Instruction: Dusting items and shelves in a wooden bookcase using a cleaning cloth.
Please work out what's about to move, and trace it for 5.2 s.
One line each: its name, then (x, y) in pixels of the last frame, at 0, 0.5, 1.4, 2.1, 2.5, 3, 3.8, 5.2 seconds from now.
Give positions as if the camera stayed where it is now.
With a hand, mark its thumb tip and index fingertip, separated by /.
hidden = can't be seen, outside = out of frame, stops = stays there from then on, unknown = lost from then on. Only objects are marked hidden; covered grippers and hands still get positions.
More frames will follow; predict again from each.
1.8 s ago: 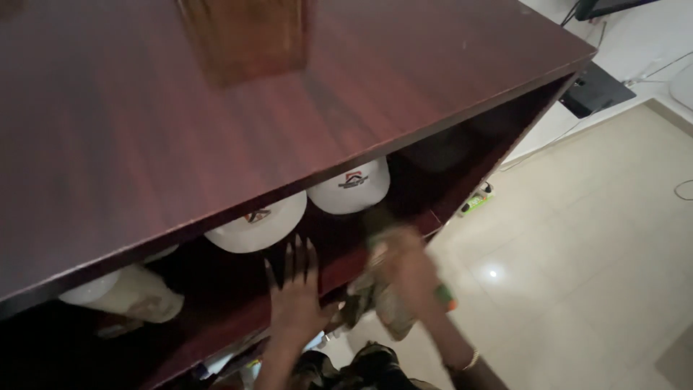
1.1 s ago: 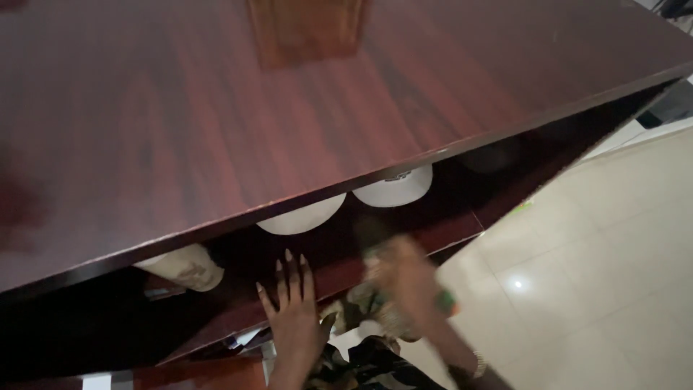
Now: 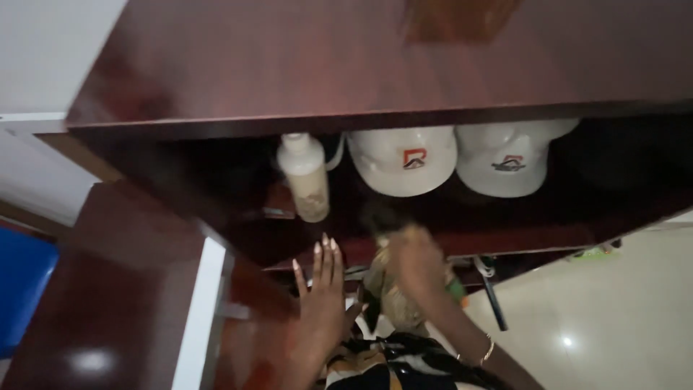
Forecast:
patterned cleaning cloth: (398, 282) (353, 282) (411, 284) (472, 296) (478, 282) (532, 294) (497, 307) (425, 286)
left hand: (365, 304)/(333, 243) (327, 293)/(282, 245) (374, 294)/(364, 234) (435, 304)/(424, 241) (448, 303)/(429, 245) (496, 310)/(505, 249) (475, 307)/(474, 245) (390, 288)/(376, 224)
right hand: (384, 249)/(383, 233) (312, 256)/(311, 251) (419, 258)/(424, 245) (476, 258)/(478, 249) (443, 256)/(442, 250) (523, 250)/(528, 250) (506, 273)/(506, 264) (400, 253)/(403, 249)

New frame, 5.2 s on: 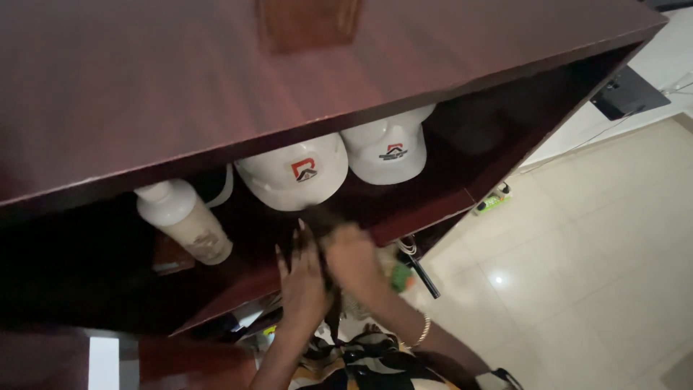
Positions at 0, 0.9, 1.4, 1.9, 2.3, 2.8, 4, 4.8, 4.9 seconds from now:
patterned cleaning cloth: (366, 273) (354, 261) (339, 282) (290, 302) (350, 278) (355, 286) (422, 260) (428, 294) (422, 300)
left hand: (334, 286)/(303, 228) (315, 281)/(280, 239) (312, 312)/(273, 263) (270, 329)/(219, 296) (324, 311)/(291, 269) (320, 299)/(300, 258) (414, 288)/(394, 249) (417, 258)/(413, 265) (409, 253)/(412, 266)
right hand: (335, 250)/(337, 245) (317, 227)/(316, 219) (285, 253)/(286, 248) (230, 294)/(226, 287) (341, 239)/(345, 237) (346, 234)/(347, 228) (425, 219)/(422, 213) (450, 312)/(414, 244) (442, 319)/(404, 254)

